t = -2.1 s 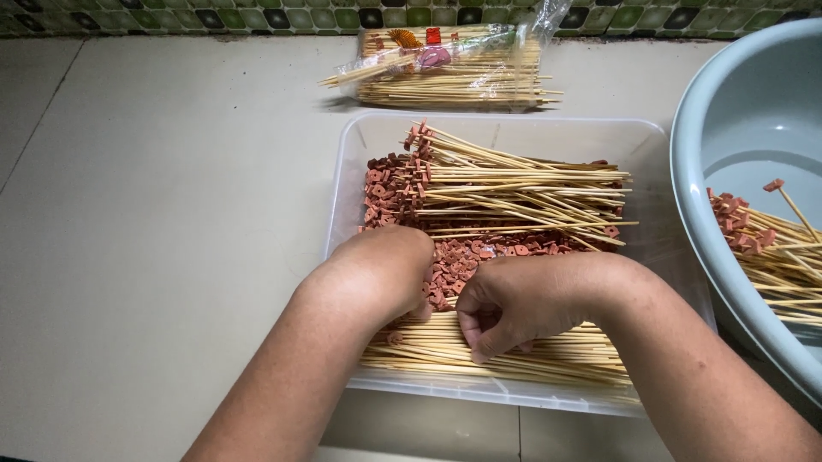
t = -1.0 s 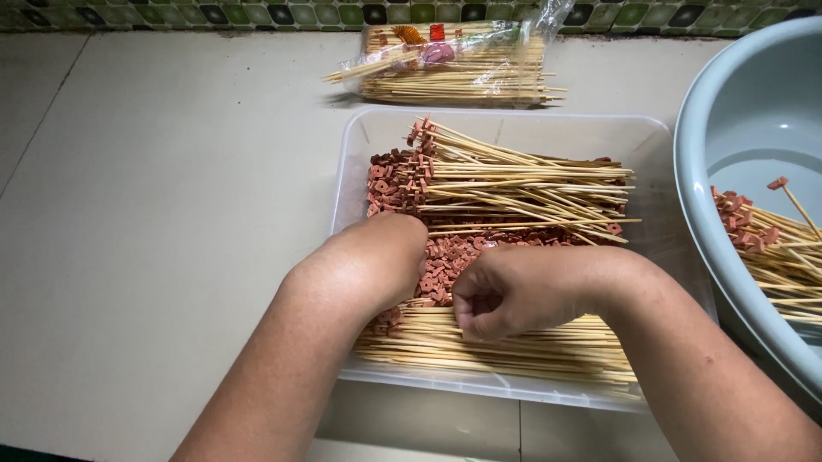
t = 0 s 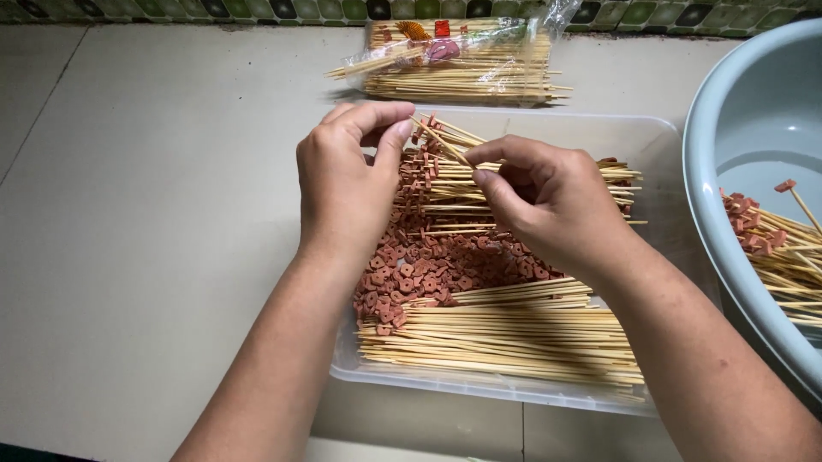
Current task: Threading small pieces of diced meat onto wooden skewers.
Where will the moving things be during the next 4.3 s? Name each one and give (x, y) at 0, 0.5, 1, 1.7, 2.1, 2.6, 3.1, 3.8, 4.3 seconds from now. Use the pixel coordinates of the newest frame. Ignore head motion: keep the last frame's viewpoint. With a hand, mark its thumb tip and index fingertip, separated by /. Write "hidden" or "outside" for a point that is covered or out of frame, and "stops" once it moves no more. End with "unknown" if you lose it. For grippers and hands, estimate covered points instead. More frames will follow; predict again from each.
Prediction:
wooden skewer: (452, 150) (447, 155) (448, 155) (457, 154) (484, 140) (487, 136) (472, 130) (486, 131) (486, 131)
small diced meat piece: hidden (410, 126) (409, 126) (413, 122) (416, 120) (409, 117) (401, 114) (418, 109) (418, 109)
left hand: (401, 126)/(410, 115) (393, 135)/(397, 99) (397, 135)/(399, 101) (425, 142)/(430, 122) (402, 128)/(403, 105) (412, 138)/(420, 112) (444, 170)/(460, 150) (427, 288)/(424, 284) (431, 293)/(433, 293)
right hand: (486, 181)/(464, 167) (483, 185)/(459, 169) (487, 186)/(463, 169) (497, 182)/(471, 165) (530, 151)/(509, 140) (539, 155)/(506, 155) (539, 161)/(496, 153) (477, 322)/(494, 326) (508, 349)/(512, 341)

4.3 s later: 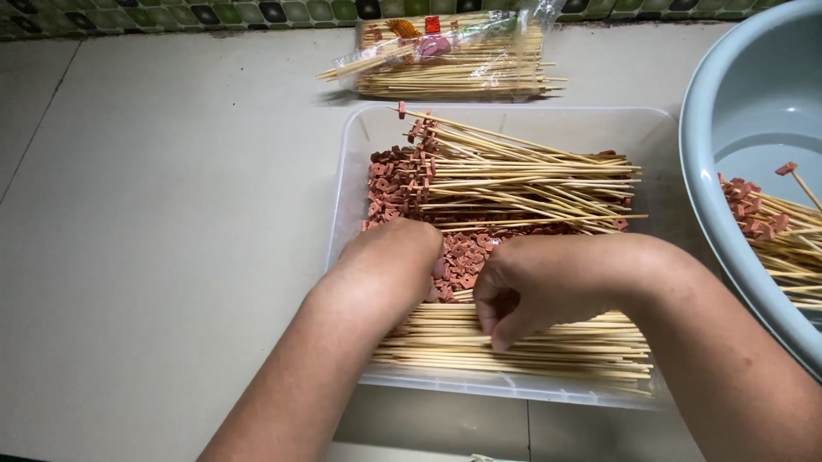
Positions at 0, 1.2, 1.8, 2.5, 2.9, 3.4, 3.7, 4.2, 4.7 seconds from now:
wooden skewer: hidden (447, 227) (458, 176) (454, 171) stops
small diced meat piece: hidden hidden (406, 134) hidden hidden hidden (416, 144) stops
left hand: (423, 296)/(425, 297) (456, 199)/(461, 187) (399, 140)/(401, 111) (404, 145)/(413, 128) (406, 147)/(412, 135) (405, 154)/(415, 141) (410, 156)/(416, 127) (416, 150)/(425, 139) (407, 148)/(412, 145)
right hand: (501, 352)/(506, 343) (471, 244)/(471, 241) (494, 205)/(476, 184) (505, 212)/(471, 174) (507, 216)/(471, 176) (499, 209)/(472, 177) stops

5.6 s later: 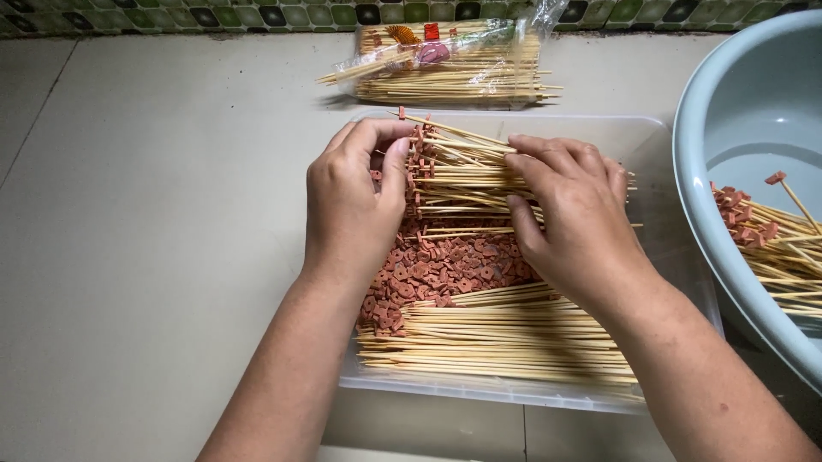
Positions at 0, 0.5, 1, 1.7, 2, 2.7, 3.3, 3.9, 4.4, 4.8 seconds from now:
wooden skewer: hidden hidden hidden hidden hidden (454, 196) (447, 168) (454, 173) (454, 170) (480, 150)
small diced meat piece: hidden hidden hidden hidden hidden (426, 166) (409, 140) (421, 145) (419, 141) (406, 136)
left hand: (397, 148)/(408, 137) (426, 156)/(436, 149) (445, 289)/(462, 271) (455, 284)/(441, 290) (457, 263)/(449, 275) (415, 158)/(413, 170) (405, 153)/(405, 127) (416, 161)/(420, 138) (408, 163)/(417, 133) (399, 167)/(398, 119)
right hand: (520, 205)/(506, 166) (482, 233)/(469, 234) (481, 351)/(488, 340) (487, 348)/(494, 348) (483, 339)/(489, 335) (485, 222)/(475, 210) (500, 217)/(466, 177) (503, 218)/(469, 177) (505, 215)/(472, 173) (535, 181)/(506, 170)

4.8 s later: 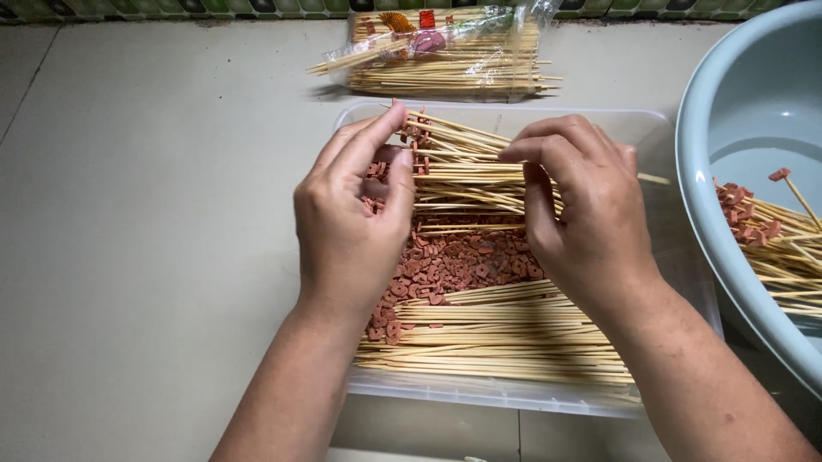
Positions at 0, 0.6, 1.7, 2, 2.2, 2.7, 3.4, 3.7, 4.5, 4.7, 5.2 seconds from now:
left hand: (398, 159)/(397, 110) (434, 185)/(415, 106) (436, 306)/(435, 291) (423, 303)/(424, 308) (411, 295)/(418, 306) (417, 312)/(413, 303) (432, 282)/(434, 274) (421, 282)/(437, 280) (428, 313)/(434, 270) (422, 308)/(432, 245) (426, 214)/(445, 185)
right hand: (538, 175)/(509, 163) (520, 192)/(506, 149) (482, 359)/(489, 352) (480, 355)/(488, 353) (480, 353)/(488, 349) (477, 349)/(487, 347) (479, 346)/(486, 344) (482, 348)/(485, 347) (481, 346)/(486, 346) (479, 345)/(487, 345) (477, 291)/(477, 301)

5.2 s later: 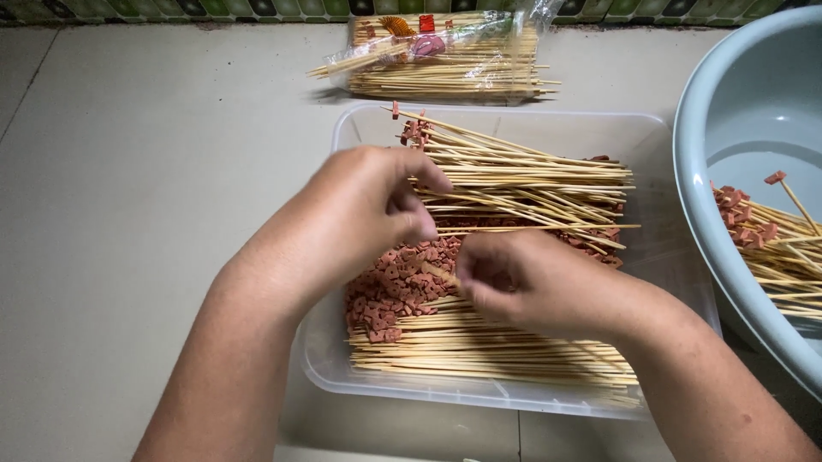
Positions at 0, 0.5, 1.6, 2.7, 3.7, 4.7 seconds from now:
wooden skewer: (443, 275) (462, 182) (446, 172) (442, 170) (469, 158) hidden
small diced meat piece: hidden (400, 140) (419, 145) (427, 148) hidden hidden
bundle of meat-tipped skewers: (506, 181) (506, 181) (506, 181) (506, 181) (506, 181) (482, 173)
left hand: (422, 219)/(440, 190) (384, 147)/(387, 125) (412, 154)/(413, 127) (421, 148)/(426, 132) (417, 146)/(425, 133) (388, 168)/(399, 155)
right hand: (473, 295)/(473, 304) (492, 219)/(452, 170) (493, 224)/(453, 177) (490, 223)/(451, 175) (492, 172)/(493, 167) (496, 208)/(491, 155)

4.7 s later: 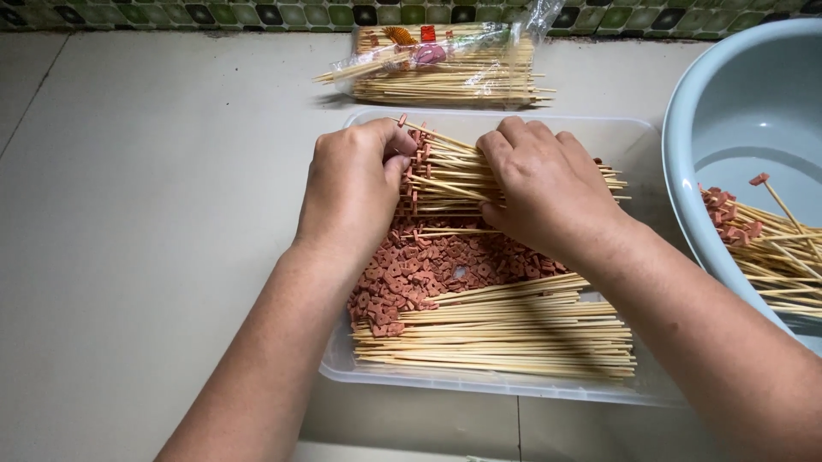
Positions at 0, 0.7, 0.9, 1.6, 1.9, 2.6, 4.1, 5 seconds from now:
bundle of meat-tipped skewers: (485, 173) (494, 173) (501, 167) (521, 111) (538, 104) (511, 173) (528, 128) outside
left hand: (396, 165)/(407, 153) (365, 116)/(374, 108) (346, 81)/(347, 82) (302, 92)/(382, 77) (325, 102)/(413, 79) (395, 75)/(475, 97) (287, 99)/(402, 104) outside
right hand: (498, 207)/(494, 156) (516, 198)/(509, 172) (513, 194)/(502, 161) (493, 153)/(495, 145) (491, 139)/(515, 149) (510, 223)/(538, 211) (527, 173)/(539, 163) outside

